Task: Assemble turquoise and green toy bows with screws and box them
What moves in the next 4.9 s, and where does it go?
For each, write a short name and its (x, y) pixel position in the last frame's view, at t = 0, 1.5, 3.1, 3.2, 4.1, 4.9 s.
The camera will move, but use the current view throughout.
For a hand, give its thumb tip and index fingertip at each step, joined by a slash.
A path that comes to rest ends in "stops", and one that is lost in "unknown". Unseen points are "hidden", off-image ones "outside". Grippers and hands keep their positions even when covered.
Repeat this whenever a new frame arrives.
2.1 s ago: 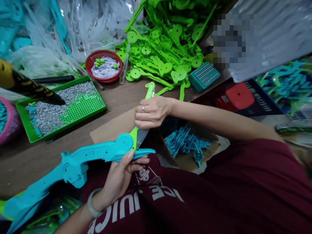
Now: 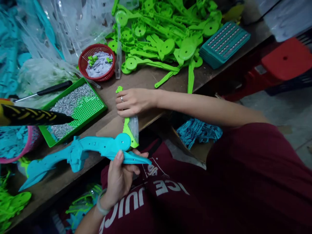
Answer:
assembled turquoise and green toy bow: (77, 152) (75, 155) (105, 144) (106, 143) (103, 143) (107, 142)
small hammer with black handle: (39, 94) (39, 94) hidden outside (168, 91) (121, 139)
left hand: (123, 151)/(132, 150) (120, 160)/(127, 153) (109, 143)/(98, 137) (107, 144)/(99, 139) (104, 145)/(104, 137) (117, 160)/(110, 152)
right hand: (121, 113)/(121, 113) (141, 128)/(145, 133) unknown

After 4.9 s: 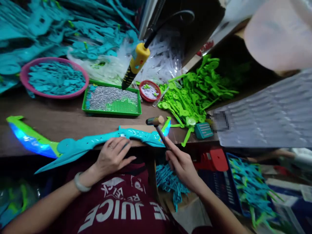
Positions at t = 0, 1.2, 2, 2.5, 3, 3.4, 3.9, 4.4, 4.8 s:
assembled turquoise and green toy bow: (122, 135) (130, 136) (123, 132) (125, 135) (127, 137) (122, 137) (124, 134) (121, 135) (121, 135)
small hammer with black handle: (162, 136) (46, 128) (65, 118) stops
left hand: (133, 152)/(133, 142) (126, 158)/(131, 153) (134, 139)/(136, 127) unknown
right hand: (168, 152)/(163, 138) (53, 134)/(39, 126) unknown

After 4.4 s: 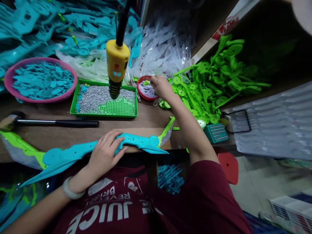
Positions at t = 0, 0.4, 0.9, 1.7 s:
assembled turquoise and green toy bow: (113, 140) (113, 140) (115, 142) (116, 146)
left hand: (124, 147)/(124, 139) (124, 147)/(125, 139) (124, 146)/(125, 139) (100, 154)/(101, 146)
right hand: (152, 82)/(149, 85) (156, 86)/(153, 89) (140, 143)/(136, 142) (134, 142)/(134, 134)

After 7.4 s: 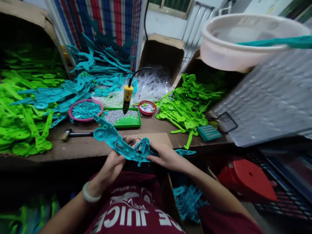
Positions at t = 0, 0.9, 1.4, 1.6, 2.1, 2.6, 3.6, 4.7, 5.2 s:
turquoise bow half-shell with wires: (141, 150) (125, 116) (146, 116) (152, 119) (155, 130) (143, 127) (142, 129) hidden hidden
left hand: (125, 153)/(128, 137) (115, 139)/(115, 138) (137, 152)/(128, 134) (141, 140)/(143, 137) (112, 152)/(110, 153) (122, 137)/(119, 139) (131, 152)/(137, 152) (69, 118)/(73, 119) outside
right hand: (145, 158)/(140, 149) (147, 126)/(151, 117) (160, 112)/(159, 115) (168, 118)/(166, 120) (161, 126)/(161, 129) (148, 137)/(147, 131) (141, 141)/(133, 133) unknown

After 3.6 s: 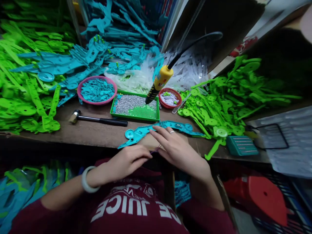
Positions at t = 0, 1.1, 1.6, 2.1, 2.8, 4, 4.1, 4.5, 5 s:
green bow limb half: hidden hidden outside (66, 87) (138, 123) (128, 115) (121, 109) (119, 111) (133, 116)
left hand: (145, 159)/(152, 160) (70, 103)/(77, 104) outside (59, 78)/(59, 78) (131, 127)/(138, 128) (127, 121)/(130, 126) (121, 120)/(124, 119) (119, 115)/(127, 116) (133, 125)/(135, 124)

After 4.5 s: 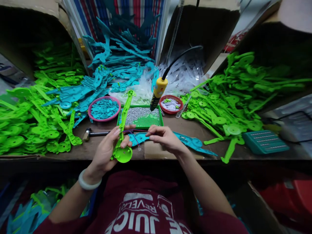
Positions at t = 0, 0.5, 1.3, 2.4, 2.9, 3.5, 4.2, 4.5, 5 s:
green bow limb half: (123, 125) (135, 127) (150, 138) (151, 141) (147, 147) (131, 159) (131, 153) (133, 152) (99, 161)
left hand: (123, 128)/(131, 128) (136, 135)/(139, 134) (152, 142)/(156, 132) (150, 146)/(155, 137) (147, 148)/(154, 142) (131, 150)/(142, 144) (130, 154)/(138, 142) (131, 154)/(139, 142) (95, 155)/(104, 155)
right hand: (147, 136)/(146, 137) (150, 142)/(143, 138) (155, 136)/(156, 140) (156, 141)/(153, 143) (151, 147)/(151, 146) (136, 150)/(133, 150) (136, 153)/(132, 152) (135, 152)/(137, 152) (102, 136)/(103, 137)

